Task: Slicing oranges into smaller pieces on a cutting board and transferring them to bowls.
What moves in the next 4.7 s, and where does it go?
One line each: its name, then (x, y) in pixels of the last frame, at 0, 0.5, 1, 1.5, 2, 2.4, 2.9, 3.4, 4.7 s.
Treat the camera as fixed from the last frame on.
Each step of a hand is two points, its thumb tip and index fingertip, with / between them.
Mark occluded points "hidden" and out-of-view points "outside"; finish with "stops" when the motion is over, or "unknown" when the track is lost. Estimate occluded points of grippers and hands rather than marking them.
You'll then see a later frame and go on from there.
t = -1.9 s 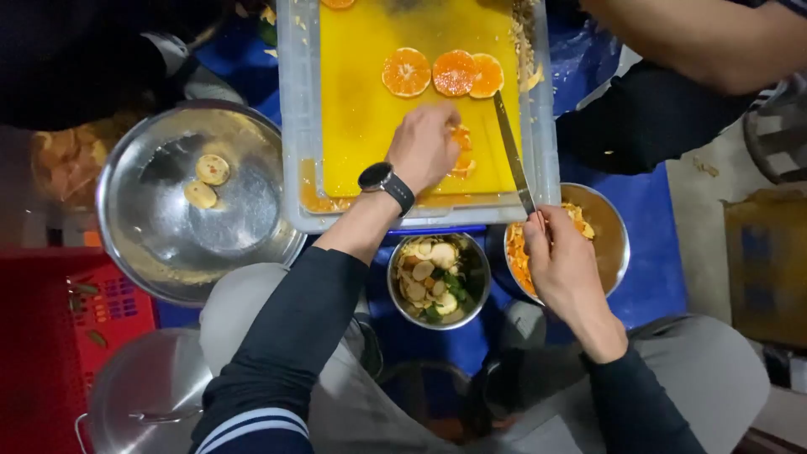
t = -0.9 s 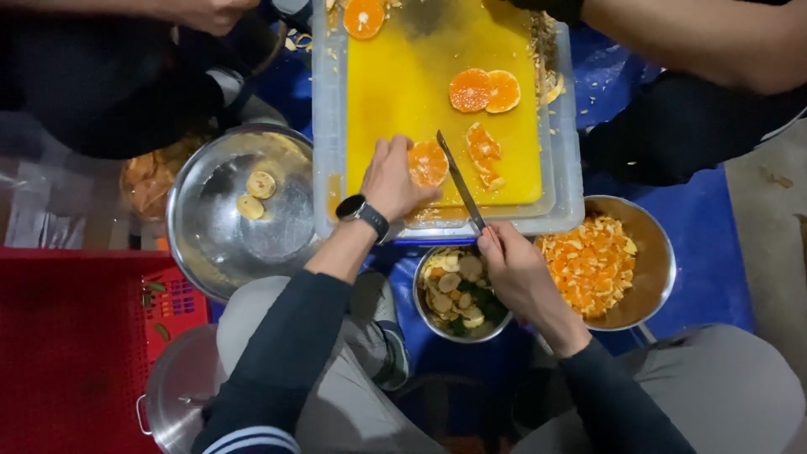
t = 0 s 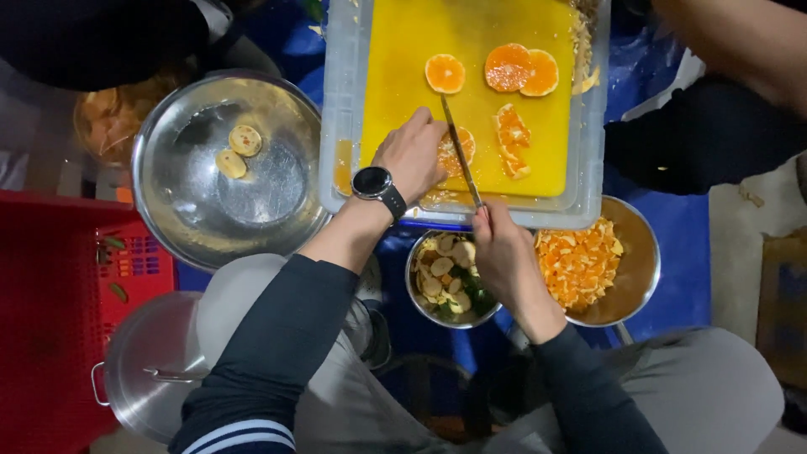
knife with red handle: (467, 173) (466, 195) (477, 226) (499, 210) (491, 198) (481, 188) (471, 197) (493, 187) (516, 196)
bunch of chopped orange pieces: (512, 140) (512, 140) (512, 140) (512, 140) (512, 140) (512, 140) (512, 140) (512, 140) (508, 116)
large orange slice: (454, 150) (459, 148) (460, 153) (466, 155) (468, 153) (470, 151) (473, 149) (485, 148) hidden
left hand: (441, 173)/(443, 134) (439, 166)/(439, 132) (425, 151)/(459, 101) (461, 181)/(451, 139) (467, 173)/(464, 129) (462, 172)/(461, 133) (453, 176)/(446, 135) (459, 178)/(450, 136) (516, 117)/(518, 101)
right hand: (477, 216)/(470, 215) (476, 238)/(471, 242) (494, 286)/(494, 274) (505, 257)/(500, 253) (498, 244)/(492, 240) (484, 228)/(477, 230) (478, 243)/(470, 242) (497, 236)/(496, 239) (528, 206)/(511, 208)

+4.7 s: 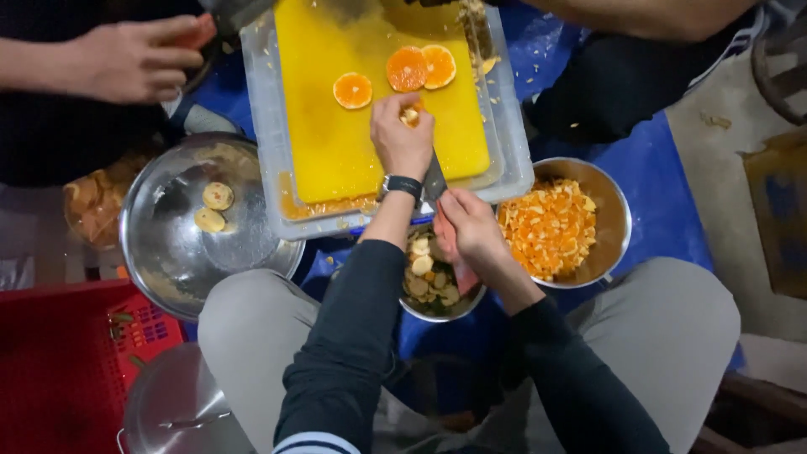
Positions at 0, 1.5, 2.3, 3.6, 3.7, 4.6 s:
knife with red handle: (436, 187) (444, 198) (578, 246) (598, 219) (595, 215) (407, 171)
bunch of chopped orange pieces: (411, 117) (419, 124) (568, 160) hidden hidden hidden
small orange slice: (352, 90) (352, 90) (352, 90) (352, 90) (352, 90) (375, 146)
left hand: (421, 115)/(418, 102) (428, 118)/(423, 107) (582, 154)/(582, 142) (543, 166)/(541, 156) (488, 126)/(487, 100) (371, 143)/(353, 144)
right hand: (448, 193)/(436, 199) (459, 205)/(445, 215) (592, 262)/(574, 265) (623, 259)/(619, 260) (627, 259)/(619, 259) (418, 209)/(423, 205)

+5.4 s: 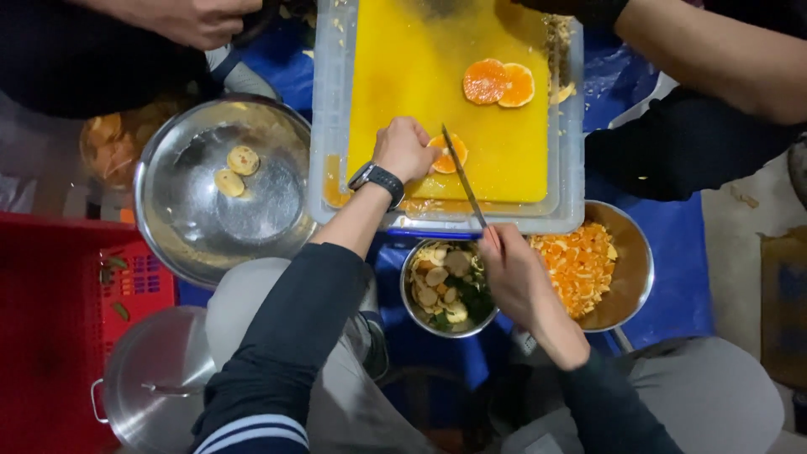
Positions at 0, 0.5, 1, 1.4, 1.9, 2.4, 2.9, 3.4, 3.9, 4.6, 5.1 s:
knife with red handle: (470, 197) (453, 180) (504, 207) (515, 189) (497, 179) (488, 184) (485, 176) (541, 182) (568, 205) (487, 203) (459, 198)
small orange slice: (446, 153) (448, 152) (454, 145) (466, 143) (469, 145) (472, 140) (474, 134) (479, 141) (517, 144) stops
dark orange slice: (485, 81) (485, 81) (485, 81) (485, 81) (485, 81) (485, 81) (485, 81) (485, 81) (498, 80) (438, 159) (434, 157)
left hand: (435, 155)/(425, 150) (427, 147)/(426, 146) (436, 155)/(432, 143) (447, 169)/(438, 127) (458, 170)/(462, 127) (463, 161)/(456, 143) (461, 153)/(456, 136) (466, 161)/(471, 123) (494, 89)/(505, 49) (431, 160)/(419, 151) (434, 157)/(413, 153)
right hand: (474, 238)/(472, 238) (461, 220)/(457, 221) (524, 263)/(519, 251) (518, 229)/(514, 225) (495, 225)/(491, 223) (483, 225)/(484, 227) (477, 219)/(482, 218) (537, 226)/(534, 224) (574, 257)/(565, 261) (489, 251)/(488, 247) (459, 243)/(463, 244)

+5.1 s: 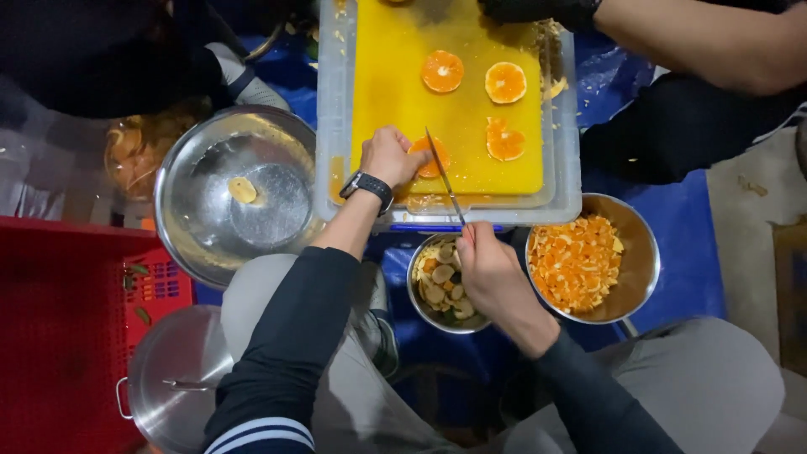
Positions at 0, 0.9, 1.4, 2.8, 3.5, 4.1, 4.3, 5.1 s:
knife with red handle: (450, 193) (446, 200) (428, 166) (463, 196) (459, 202) (469, 203) (471, 193) (452, 183)
dark orange slice: (429, 158) (435, 155) (433, 153) (439, 161) (444, 160) stops
left hand: (428, 158)/(407, 155) (421, 158)/(414, 155) (419, 149)/(415, 154) (438, 188)/(437, 142) (440, 182)/(438, 152) (442, 180)/(434, 149) (447, 182)/(433, 145) (439, 179)/(436, 153)
right hand: (452, 237)/(457, 238) (456, 252)/(462, 245) (436, 202)/(438, 206) (464, 247)/(469, 240) (459, 251)/(461, 247) (472, 247)/(475, 248) (473, 236)/(476, 241) (451, 219)/(452, 222)

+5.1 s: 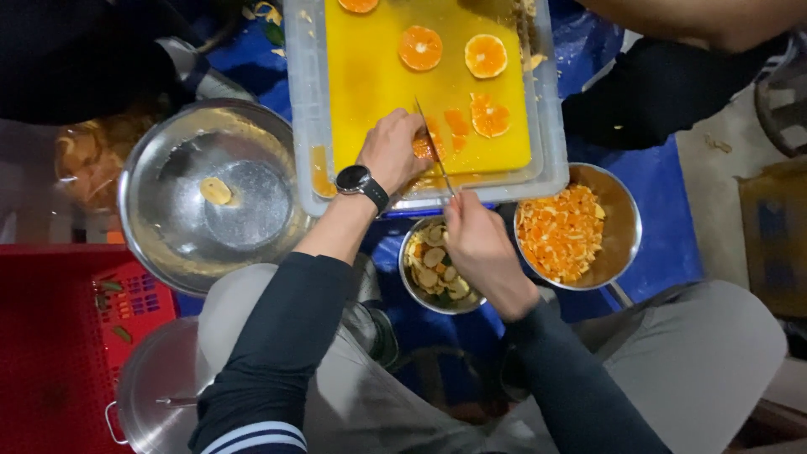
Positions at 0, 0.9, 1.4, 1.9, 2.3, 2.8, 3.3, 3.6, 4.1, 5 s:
knife with red handle: (441, 168) (539, 153) (529, 156) (504, 195) (482, 185) (634, 254) (623, 249) (636, 242) (528, 169) (451, 158)
small orange slice: (489, 116) (489, 116) (489, 132) (485, 114) (453, 99) (621, 172) hidden hidden hidden hidden
dark orange slice: (434, 139) (449, 133) (481, 132) (482, 117) (451, 102) (617, 175) hidden hidden hidden hidden
orange slice with pale rim: (485, 55) (485, 55) (485, 55) (485, 55) (485, 55) (485, 55) (485, 55) (485, 55) (469, 106) (437, 138)
left hand: (426, 165)/(421, 138) (438, 151)/(428, 110) (482, 118)/(477, 94) (483, 114)/(485, 107) (454, 103)/(454, 87) (620, 174)/(620, 159) (567, 207)/(561, 201) (585, 149)/(595, 144) (470, 124)/(466, 82) (439, 159)/(430, 147)
right hand: (444, 206)/(444, 208) (540, 201)/(543, 201) (534, 201)/(532, 206) (515, 208)/(508, 237) (495, 195)/(485, 219) (642, 277)/(630, 285) (627, 271)/(613, 296) (653, 284)/(638, 292) (542, 211)/(534, 200) (451, 200)/(453, 199)

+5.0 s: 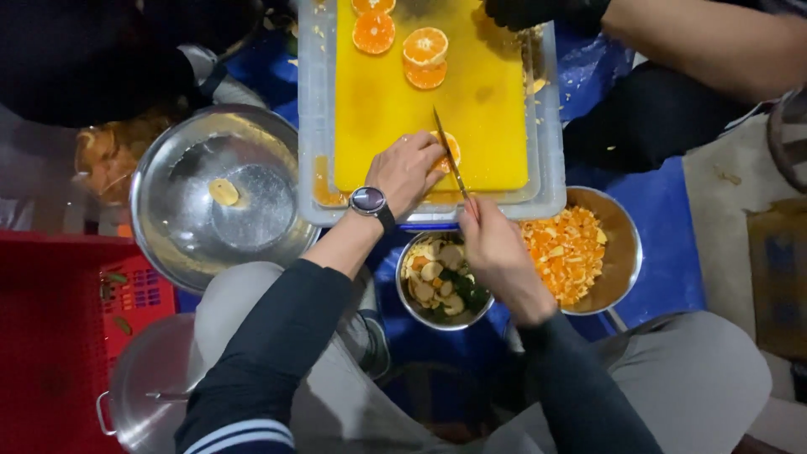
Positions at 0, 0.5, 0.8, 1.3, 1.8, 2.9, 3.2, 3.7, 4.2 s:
knife with red handle: (455, 172) (472, 216) (461, 201) (448, 172) (502, 267) (469, 189) (460, 159) (476, 175) (451, 160)
left hand: (444, 171)/(436, 159) (442, 177)/(438, 158) (441, 174)/(436, 158) (438, 169)/(436, 157) (444, 148)/(461, 141) (444, 165)/(444, 143) (447, 161)/(446, 140) (442, 168)/(439, 143) (436, 166)/(435, 147)
right hand: (452, 212)/(455, 212) (484, 278)/(482, 261) (467, 247)/(466, 233) (451, 212)/(457, 207) (517, 323)/(513, 315) (473, 236)/(473, 224) (460, 202)/(462, 193) (478, 227)/(480, 216) (456, 206)/(453, 204)

